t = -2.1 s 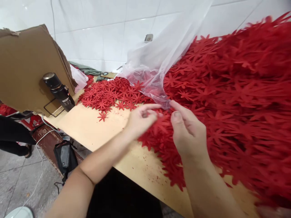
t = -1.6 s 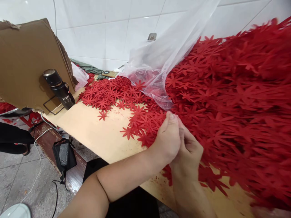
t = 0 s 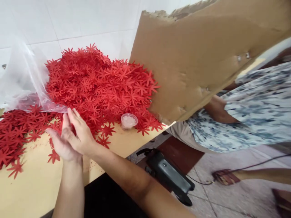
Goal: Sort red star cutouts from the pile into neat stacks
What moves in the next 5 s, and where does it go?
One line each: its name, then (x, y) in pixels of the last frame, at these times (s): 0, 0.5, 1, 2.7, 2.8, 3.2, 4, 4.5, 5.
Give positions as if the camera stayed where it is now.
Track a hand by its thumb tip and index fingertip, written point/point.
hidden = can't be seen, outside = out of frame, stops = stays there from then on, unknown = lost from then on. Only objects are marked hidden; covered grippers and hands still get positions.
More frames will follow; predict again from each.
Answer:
left hand: (48, 128)/(72, 113) (51, 131)/(79, 108) (41, 133)/(67, 110) (40, 141)/(49, 123) (45, 140)/(46, 124) (49, 138)/(62, 121) (74, 130)/(72, 129) (66, 130)/(67, 130) (72, 131)/(73, 129)
right hand: (60, 131)/(64, 111) (61, 113)/(64, 97) (49, 128)/(57, 106) (44, 166)/(37, 144) (43, 158)/(36, 140) (54, 147)/(51, 130) (71, 108)/(66, 110) (111, 111)/(111, 111) (128, 124)/(129, 128)

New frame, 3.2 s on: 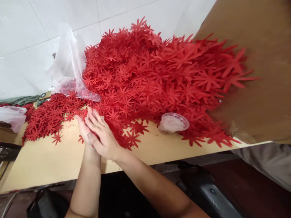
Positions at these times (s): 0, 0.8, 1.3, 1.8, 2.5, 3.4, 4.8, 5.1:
stack of red star cutouts: hidden hidden hidden hidden (115, 123) (107, 116) (98, 111) (93, 111)
left hand: (82, 120)/(95, 106) (105, 117)/(103, 116) (96, 115)/(97, 115) (102, 117)/(103, 116) (116, 121)/(114, 119) (106, 111)/(108, 111) (101, 112)/(100, 113) (93, 110)/(92, 113)
right hand: (87, 129)/(85, 113) (105, 94)/(98, 96) (153, 103)/(151, 103) (171, 123)/(169, 128) (119, 116)/(118, 114) (105, 116)/(105, 112) (98, 111)/(102, 115) (106, 106)/(110, 108)

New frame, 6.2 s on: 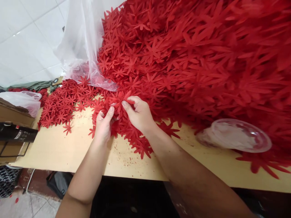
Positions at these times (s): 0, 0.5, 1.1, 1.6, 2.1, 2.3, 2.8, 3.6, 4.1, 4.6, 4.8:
stack of red star cutouts: (118, 104) (115, 110) (114, 107) (115, 109) (116, 111) (114, 115) (115, 115) (114, 110) (114, 112) (115, 109) (114, 109)
red star cutout: hidden hidden hidden hidden (140, 96) (138, 97) (124, 109) hidden hidden hidden hidden
red star cutout: hidden hidden hidden hidden hidden hidden hidden hidden (130, 98) (121, 104) hidden
left hand: (114, 107)/(114, 108) (113, 108)/(113, 109) (119, 110)/(117, 109) (121, 111)/(117, 109) (114, 110)/(110, 111) (112, 111)/(107, 111) (119, 110)/(115, 108) (117, 110)/(113, 109) (115, 107)/(112, 108) (118, 110)/(117, 111) (116, 108)/(113, 110)
right hand: (122, 102)/(122, 106) (120, 105)/(119, 105) (121, 104)/(121, 102) (121, 102)/(119, 103) (134, 93)/(138, 96) (134, 93)/(136, 101) (118, 105)/(122, 111) (121, 105)/(119, 104) (127, 97)/(132, 102) (117, 109)/(120, 113) (116, 111)/(118, 117)

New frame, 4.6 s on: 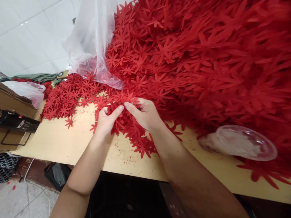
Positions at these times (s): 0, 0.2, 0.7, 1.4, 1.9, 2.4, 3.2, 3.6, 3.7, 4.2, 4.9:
stack of red star cutouts: (120, 105) (119, 105) (116, 104) (118, 110) (118, 111) (119, 111) (120, 110) (119, 108) (121, 108) (126, 107) (120, 111)
red star cutout: hidden hidden hidden (130, 99) (123, 102) hidden hidden hidden hidden hidden hidden
left hand: (124, 106)/(121, 107) (122, 104)/(118, 106) (112, 102)/(109, 102) (120, 103)/(117, 102) (122, 104)/(120, 106) (130, 110)/(127, 108) (128, 108)/(125, 110) (127, 109)/(122, 113) (130, 110)/(126, 112) (127, 109)/(122, 113) (125, 106)/(122, 106)
right hand: (123, 104)/(124, 109) (122, 107)/(123, 113) (133, 97)/(137, 88) (131, 96)/(134, 105) (124, 103)/(131, 113) (127, 100)/(129, 103) (132, 97)/(132, 100) (123, 104)/(123, 100) (124, 102)/(129, 102) (148, 87)/(147, 92) (128, 98)/(135, 106)

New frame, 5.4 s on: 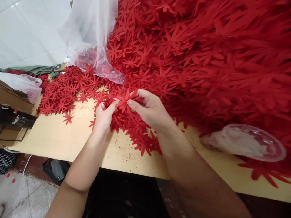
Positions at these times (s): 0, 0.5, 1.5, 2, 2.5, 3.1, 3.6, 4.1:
stack of red star cutouts: (117, 108) (120, 109) (114, 105) (118, 109) (113, 108) (110, 109) (110, 108) (115, 107)
left hand: (120, 99)/(117, 101) (127, 102)/(122, 100) (114, 97)/(111, 96) (126, 102)/(124, 98) (106, 93)/(114, 95) (104, 92)/(111, 94) (104, 92)/(112, 94) (107, 93)/(117, 96)
right hand: (126, 101)/(128, 101) (121, 102)/(132, 108) (129, 96)/(135, 102) (128, 96)/(133, 104) (123, 108)/(126, 104) (128, 120)/(130, 113) (145, 90)/(146, 94) (130, 98)/(134, 82)

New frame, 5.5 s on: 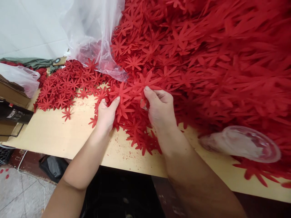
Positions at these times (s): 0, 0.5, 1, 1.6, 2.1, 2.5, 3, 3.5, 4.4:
stack of red star cutouts: (121, 102) (120, 108) (117, 102) (119, 108) (116, 103) (120, 111) (121, 106) (120, 109) (120, 105)
red star cutout: (145, 84) (128, 96) hidden hidden hidden hidden hidden hidden hidden
red star cutout: hidden hidden hidden hidden (147, 88) (129, 99) hidden hidden hidden
red star cutout: hidden hidden hidden hidden hidden hidden hidden (139, 89) (127, 98)
left hand: (121, 96)/(116, 95) (126, 97)/(122, 97) (119, 96)/(116, 96) (124, 98)/(118, 99) (118, 95)/(113, 97) (129, 99)/(124, 100) (128, 99)/(123, 98) (125, 96)/(122, 96) (124, 95)/(122, 94)
right hand: (147, 86)/(145, 100) (128, 102)/(132, 105) (136, 94)/(140, 82) (142, 90)/(146, 91) (147, 86)/(151, 89) (128, 100)/(132, 100) (129, 100)/(128, 93) (137, 92)/(142, 99) (126, 103)/(127, 100)

